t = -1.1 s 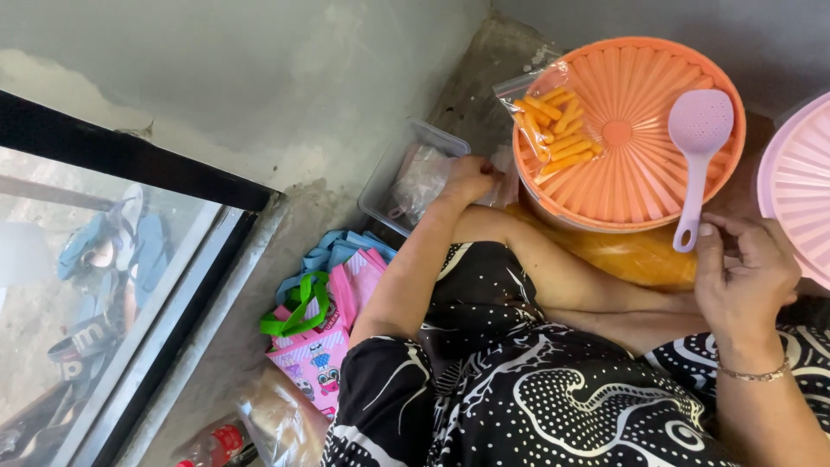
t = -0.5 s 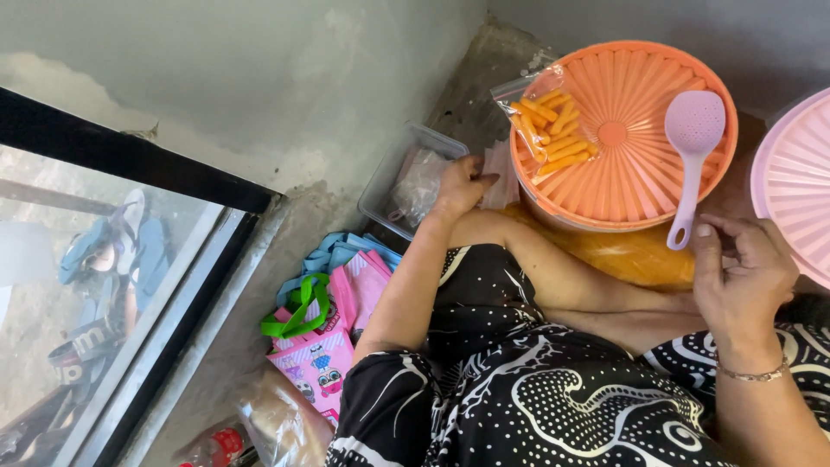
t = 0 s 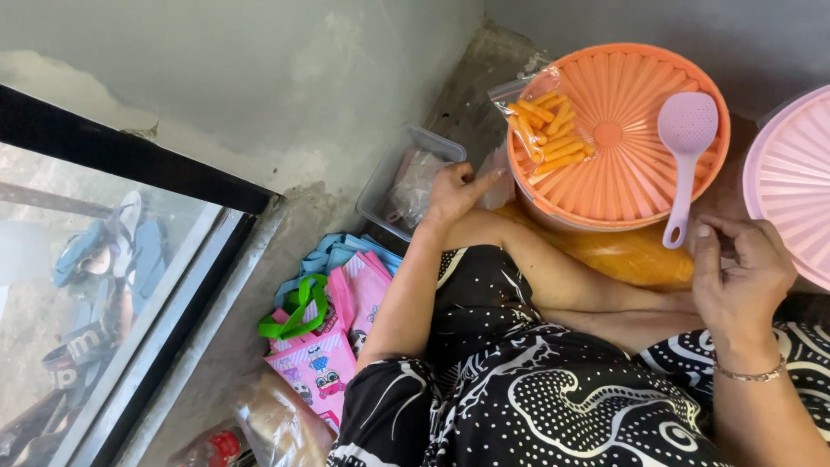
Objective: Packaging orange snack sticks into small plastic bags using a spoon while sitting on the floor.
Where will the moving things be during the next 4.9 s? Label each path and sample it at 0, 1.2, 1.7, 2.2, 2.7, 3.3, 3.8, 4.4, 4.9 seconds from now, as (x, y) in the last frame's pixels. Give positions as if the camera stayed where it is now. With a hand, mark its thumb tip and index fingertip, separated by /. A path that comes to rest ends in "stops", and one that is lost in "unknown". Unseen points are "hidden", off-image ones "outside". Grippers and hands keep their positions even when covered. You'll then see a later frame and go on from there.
small empty clear plastic bag: (493, 179) (590, 315) (588, 338) (589, 323) (594, 316) (598, 321) (591, 294) (587, 314) (583, 318)
left hand: (501, 171)/(463, 186) (574, 306)/(574, 297) (600, 305)/(555, 310) (592, 289)/(580, 300) (595, 287)/(599, 284) (599, 284)/(610, 277) (588, 315)/(561, 304) (588, 312)/(540, 309) (573, 298)/(550, 318)
right hand: (710, 229)/(708, 221) (622, 298)/(628, 320) (618, 307)/(605, 298) (613, 311)/(624, 314) (638, 299)/(660, 286) (620, 302)/(629, 297) (640, 306)/(639, 304) (636, 311)/(633, 307) (652, 307)/(646, 308)

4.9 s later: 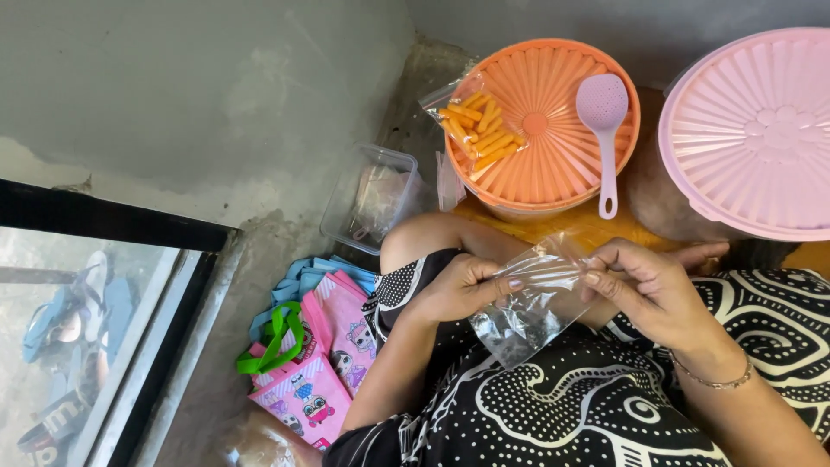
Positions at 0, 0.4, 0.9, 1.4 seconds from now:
small empty clear plastic bag: (532, 301) (530, 291) (528, 282) (516, 277)
left hand: (519, 284)/(504, 306) (547, 335)/(529, 228) (542, 293)/(535, 269) (524, 294)/(521, 257)
right hand: (590, 280)/(586, 281) (534, 310)/(549, 306) (579, 182)/(603, 161) (606, 176)/(615, 131)

